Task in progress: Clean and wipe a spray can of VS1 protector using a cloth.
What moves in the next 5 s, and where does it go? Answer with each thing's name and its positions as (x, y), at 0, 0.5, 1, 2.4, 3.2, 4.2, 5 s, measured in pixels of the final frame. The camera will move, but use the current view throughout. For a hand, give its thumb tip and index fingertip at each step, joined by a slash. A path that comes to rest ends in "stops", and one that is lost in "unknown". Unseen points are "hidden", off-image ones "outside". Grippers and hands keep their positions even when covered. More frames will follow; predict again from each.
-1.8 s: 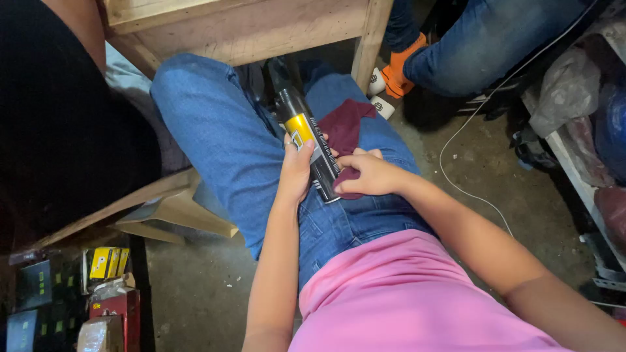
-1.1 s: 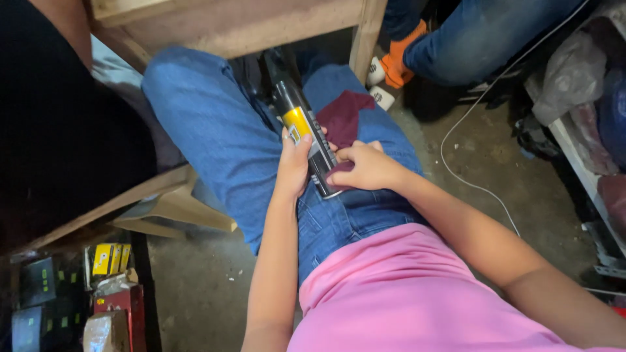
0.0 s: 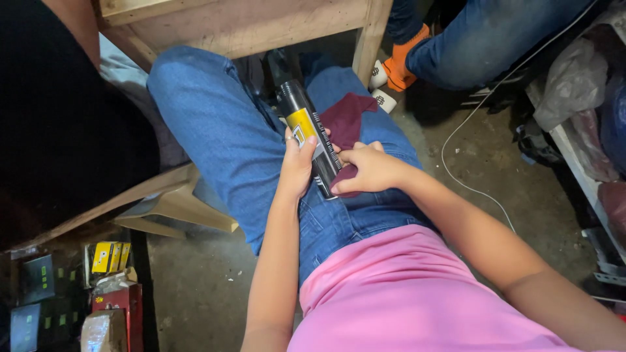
right hand: (335, 194)/(346, 174) (329, 178)/(343, 173) (340, 177)/(350, 174) (335, 177)/(340, 171) (327, 173)/(338, 173) (344, 186)/(345, 174) (345, 188)/(344, 172)

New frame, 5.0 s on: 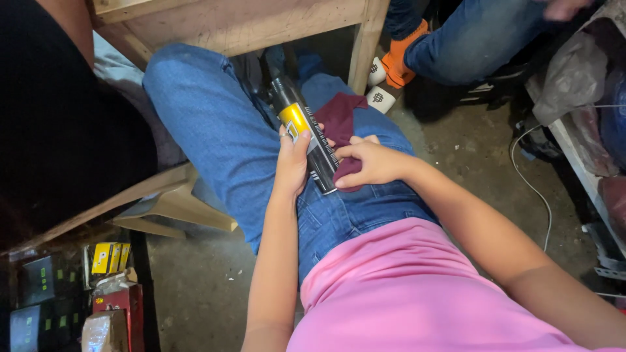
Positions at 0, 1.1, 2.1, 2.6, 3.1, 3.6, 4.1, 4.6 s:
right hand: (343, 186)/(341, 170) (345, 185)/(343, 170) (330, 183)/(346, 167) (336, 181)/(340, 164) (342, 183)/(338, 164) (340, 176)/(337, 164) (320, 186)/(339, 165) (327, 183)/(344, 163)

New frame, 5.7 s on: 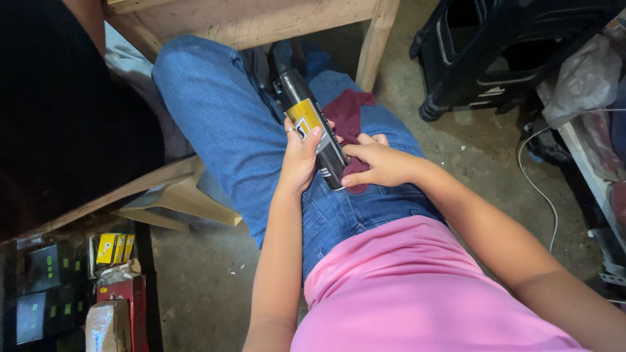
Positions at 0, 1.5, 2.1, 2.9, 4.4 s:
right hand: (345, 186)/(346, 164) (352, 171)/(348, 162) (361, 173)/(348, 158) (338, 183)/(348, 159) (356, 175)/(345, 161)

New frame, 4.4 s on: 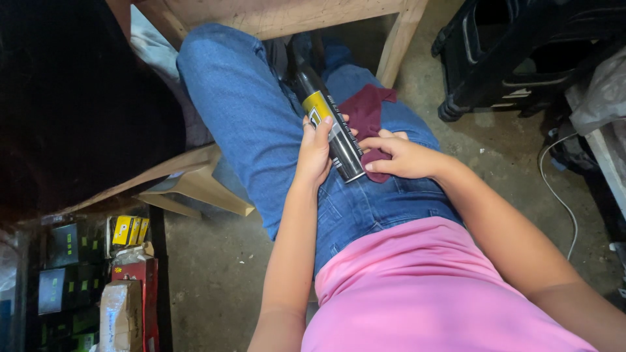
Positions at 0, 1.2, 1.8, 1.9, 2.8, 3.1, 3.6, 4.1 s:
right hand: (371, 171)/(360, 156) (339, 174)/(361, 154) (352, 177)/(369, 156) (353, 177)/(370, 156) (368, 170)/(360, 151) (369, 170)/(363, 154) (369, 168)/(369, 155) (370, 164)/(363, 152)

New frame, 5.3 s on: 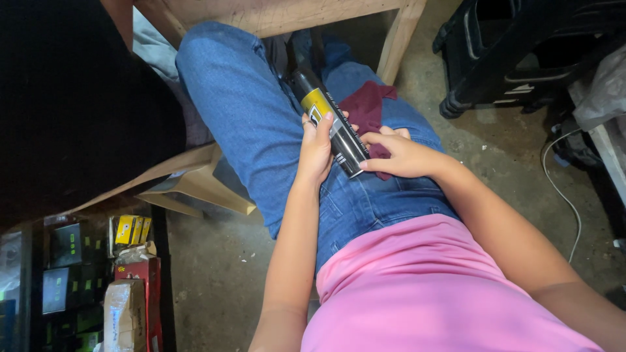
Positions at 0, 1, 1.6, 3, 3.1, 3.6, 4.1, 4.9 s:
left hand: (329, 112)/(313, 107) (331, 113)/(314, 110) (331, 111)/(313, 111) (330, 108)/(313, 93) (329, 109)/(312, 94) (329, 110)/(315, 96) (325, 108)/(315, 99) (332, 105)/(309, 94)
right hand: (362, 169)/(368, 155) (364, 170)/(365, 150) (381, 159)/(367, 141) (348, 175)/(368, 165) (346, 173)/(368, 165) (354, 155)/(368, 150) (346, 171)/(364, 166) (342, 165)/(360, 158)

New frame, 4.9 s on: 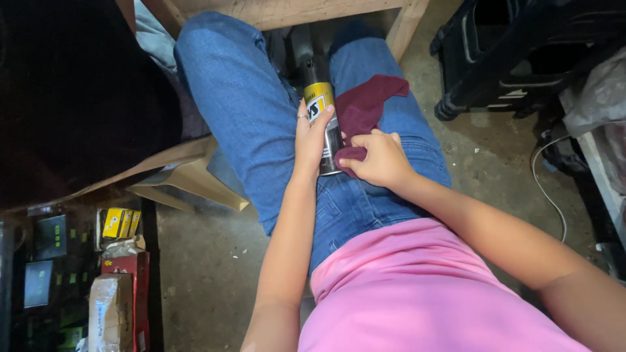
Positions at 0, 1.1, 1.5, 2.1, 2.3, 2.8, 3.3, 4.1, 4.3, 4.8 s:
black and yellow spray can: (323, 116) (334, 117) (338, 127) (346, 117) (349, 123) (345, 126) (336, 122) stops
maroon cloth: (362, 108) (371, 110) (374, 108) (378, 120) (385, 121) (378, 119) (370, 121) (371, 117) (372, 116) (373, 111)
left hand: (332, 105)/(309, 93) (337, 104)/(321, 91) (319, 113)/(322, 104) (329, 108)/(331, 92) (331, 114)/(333, 99) (327, 116)/(329, 102) (318, 113)/(319, 99) stops
right hand: (340, 165)/(358, 159) (338, 169)/(359, 167) (339, 155)/(362, 148) (366, 177)/(368, 170) (371, 174)/(370, 170) (363, 164)/(369, 156) (360, 181)/(368, 161) (354, 185)/(368, 177) (353, 182)/(369, 176) (354, 171)/(369, 167)

